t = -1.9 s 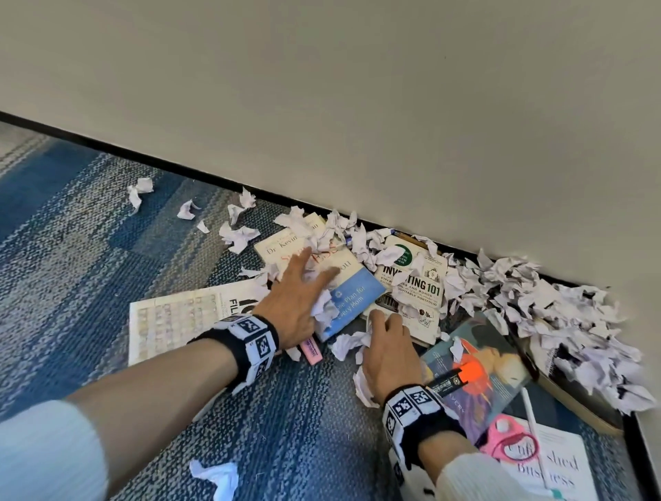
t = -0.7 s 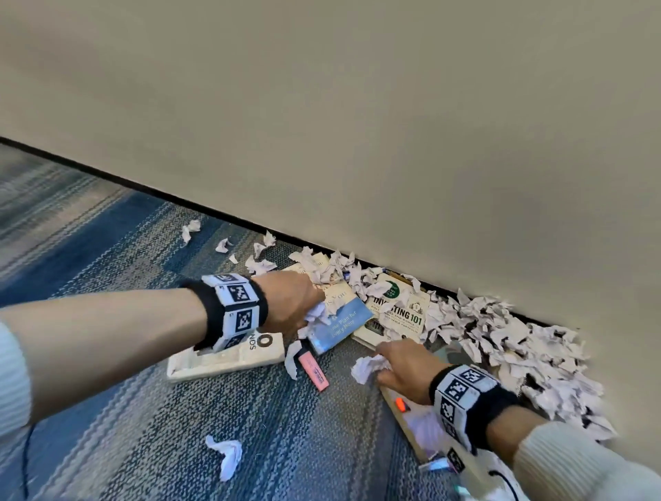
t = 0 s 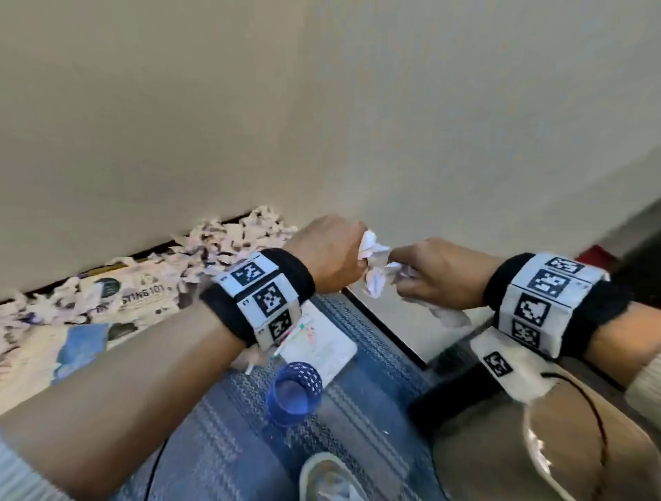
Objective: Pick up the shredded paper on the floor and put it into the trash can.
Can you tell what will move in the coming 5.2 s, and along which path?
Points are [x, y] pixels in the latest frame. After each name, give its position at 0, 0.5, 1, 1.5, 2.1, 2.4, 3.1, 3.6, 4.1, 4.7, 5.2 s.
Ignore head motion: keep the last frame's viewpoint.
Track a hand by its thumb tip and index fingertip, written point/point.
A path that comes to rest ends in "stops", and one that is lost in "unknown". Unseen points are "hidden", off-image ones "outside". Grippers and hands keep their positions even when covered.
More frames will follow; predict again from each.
handful of crumpled white paper scraps: [370, 248] [621, 417] [608, 454] outside hidden hidden hidden hidden hidden hidden hidden
handful of crumpled white paper scraps: [390, 279] [651, 455] [591, 496] [591, 496] hidden hidden hidden hidden hidden hidden hidden
handful of crumpled white paper scraps: [36, 310] [36, 310] [36, 310] [36, 310] [36, 310] [36, 310] [36, 310] [36, 310] [36, 310] [36, 310] [16, 321]
left hand: [368, 256]/[360, 253] [617, 426]/[606, 404] [622, 482]/[598, 409] [537, 398]/[550, 402] outside outside outside outside outside outside outside
right hand: [397, 281]/[405, 284] [626, 437]/[639, 444] [621, 488]/[594, 424] [578, 412]/[590, 410] outside/[168, 472] [83, 484]/[101, 454] [42, 456]/[45, 442] [8, 380]/[19, 370] [21, 412]/[20, 400] [31, 334]/[47, 327] [31, 316]/[22, 308]

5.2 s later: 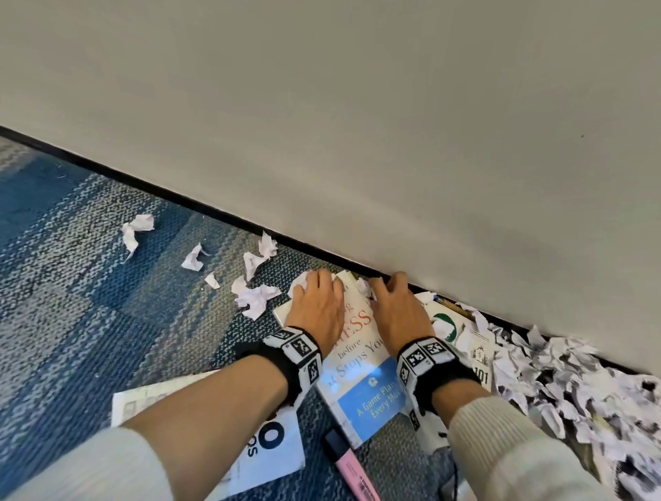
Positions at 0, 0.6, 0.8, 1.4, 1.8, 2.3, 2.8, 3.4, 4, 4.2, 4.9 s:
handful of crumpled white paper scraps: [362, 286] [375, 287] [261, 270] [266, 285] [251, 299] [225, 284] [209, 269] [249, 260] [189, 308] [177, 307] [175, 336]
left hand: [337, 294]/[331, 282] [286, 283]/[256, 251] [269, 290]/[255, 275] [258, 322]/[255, 293] [247, 336]/[245, 304] [220, 288]/[209, 285] [212, 274]/[197, 247] [194, 284]/[203, 268] [195, 308]/[173, 317] [183, 309]/[171, 311] [182, 349]/[181, 329]
right hand: [377, 298]/[376, 283] [381, 283]/[387, 276] [380, 299]/[382, 281] [368, 297]/[370, 272] [364, 287]/[375, 288] [298, 311]/[307, 309] [265, 253]/[248, 234] [249, 265]/[248, 263] [219, 318]/[228, 308] [221, 320]/[208, 309] [224, 345]/[234, 340]

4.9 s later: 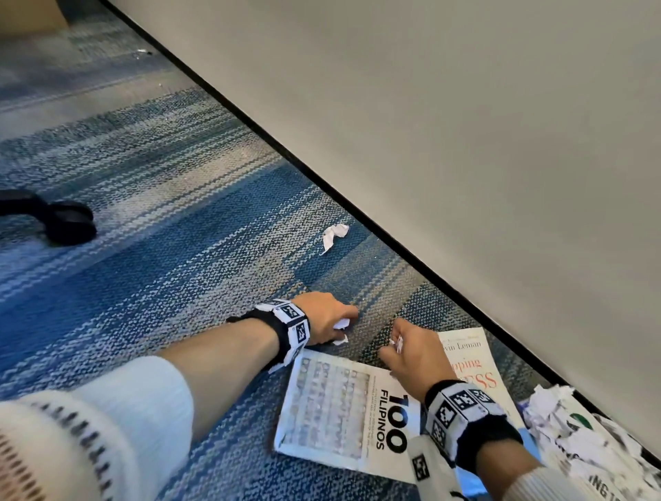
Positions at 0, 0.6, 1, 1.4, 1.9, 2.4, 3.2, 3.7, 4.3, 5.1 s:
twisted white paper scrap: [334, 236] [334, 236] [351, 234] [514, 322] hidden hidden hidden hidden hidden hidden
handful of crumpled white paper scraps: [342, 324] [346, 272] [444, 358] [626, 475] [585, 451] [570, 443] outside outside outside hidden
left hand: [346, 336]/[346, 321] [334, 274]/[342, 267] [345, 239]/[341, 229] [513, 324]/[501, 316] [568, 424]/[582, 388] [574, 453]/[556, 427] outside/[648, 494] outside outside unknown
right hand: [385, 349]/[396, 349] [377, 323]/[385, 331] [427, 348]/[438, 348] [628, 496]/[632, 475] outside/[614, 472] [606, 500]/outside outside outside outside unknown

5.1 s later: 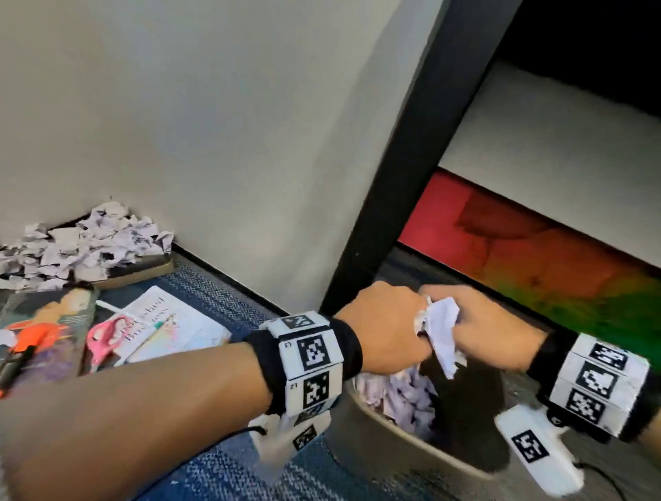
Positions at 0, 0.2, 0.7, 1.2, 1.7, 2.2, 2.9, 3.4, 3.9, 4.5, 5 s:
handful of crumpled white paper scraps: [440, 329] [458, 336] [408, 397] [408, 397] hidden hidden hidden hidden hidden hidden hidden
handful of crumpled white paper scraps: [83, 251] [83, 251] [83, 251] [83, 251] [83, 251] [83, 251] [96, 247] [97, 239] [237, 274] [470, 327] [440, 351]
left hand: [433, 327]/[414, 335] [465, 368]/[445, 325] [389, 327]/[390, 336] [154, 273]/[140, 277] [57, 292]/[56, 275] [78, 250]/[11, 225] [68, 260]/[53, 256] [88, 234]/[79, 239] [259, 266]/[250, 274] [472, 329]/[436, 331] [437, 355]/[417, 346]
right hand: [432, 326]/[425, 327] [447, 355]/[431, 325] [420, 324]/[411, 319] [181, 273]/[194, 274] [144, 270]/[153, 266] [91, 261]/[107, 216] [126, 253]/[134, 245] [109, 254]/[121, 253] [242, 291]/[248, 284] [447, 341]/[450, 342] [447, 338]/[440, 326]

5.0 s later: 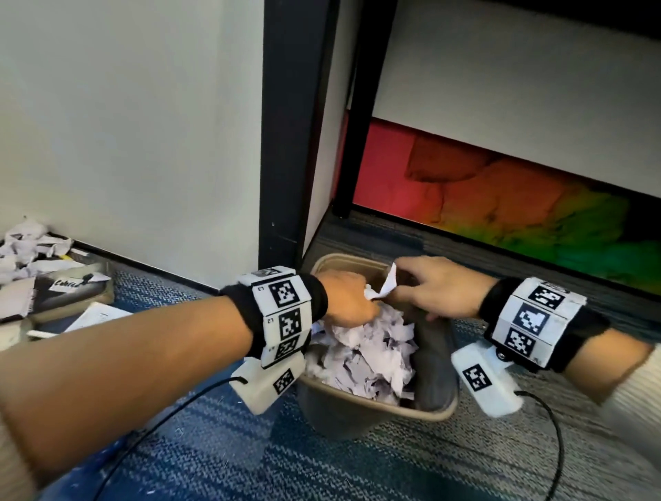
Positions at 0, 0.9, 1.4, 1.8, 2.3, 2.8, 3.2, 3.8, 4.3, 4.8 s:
handful of crumpled white paper scraps: [377, 305] [298, 367] hidden hidden hidden hidden hidden hidden hidden hidden
left hand: [379, 309]/[362, 305] [66, 293]/[63, 289] outside outside outside outside outside outside outside outside
right hand: [387, 291]/[381, 279] [117, 291]/[133, 288] [13, 298]/[27, 293] [89, 286]/[80, 277] outside outside outside outside outside outside

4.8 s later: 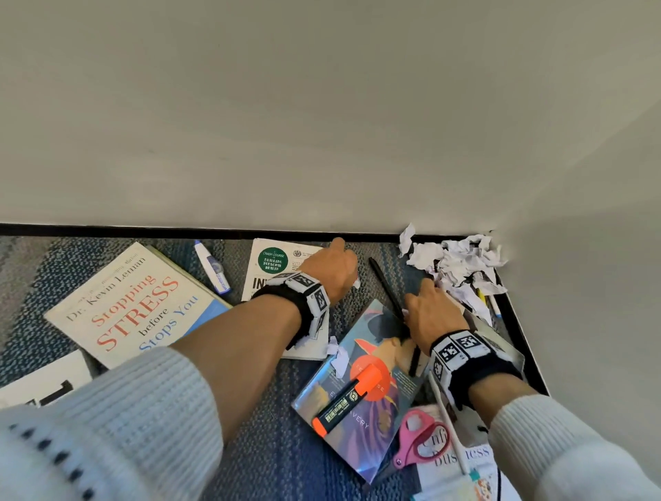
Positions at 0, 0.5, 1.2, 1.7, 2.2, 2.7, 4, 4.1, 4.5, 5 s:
handful of crumpled white paper scraps: [460, 263] [460, 263] [460, 263] [460, 263] [470, 261] [463, 257] [454, 259] [448, 253] [448, 265] [525, 281]
small bunch of white paper scraps: [355, 282] [341, 339] [355, 315] [444, 257] hidden hidden hidden hidden hidden hidden
left hand: [350, 266]/[342, 278] [354, 342]/[340, 322] [363, 317]/[347, 317] [454, 264]/[436, 249] [474, 276]/[448, 229] [437, 259]/[423, 255] [436, 263]/[428, 253] [432, 252]/[421, 241] [395, 251]/[386, 239] [421, 268]/[406, 235]
right hand: [410, 305]/[410, 300] [390, 320]/[387, 319] [375, 352]/[381, 349] [545, 313]/[527, 313] [458, 297]/[472, 297] [477, 291]/[480, 288] [477, 269]/[478, 247] [463, 272]/[466, 239] [456, 272]/[461, 266] [519, 274]/[520, 285]

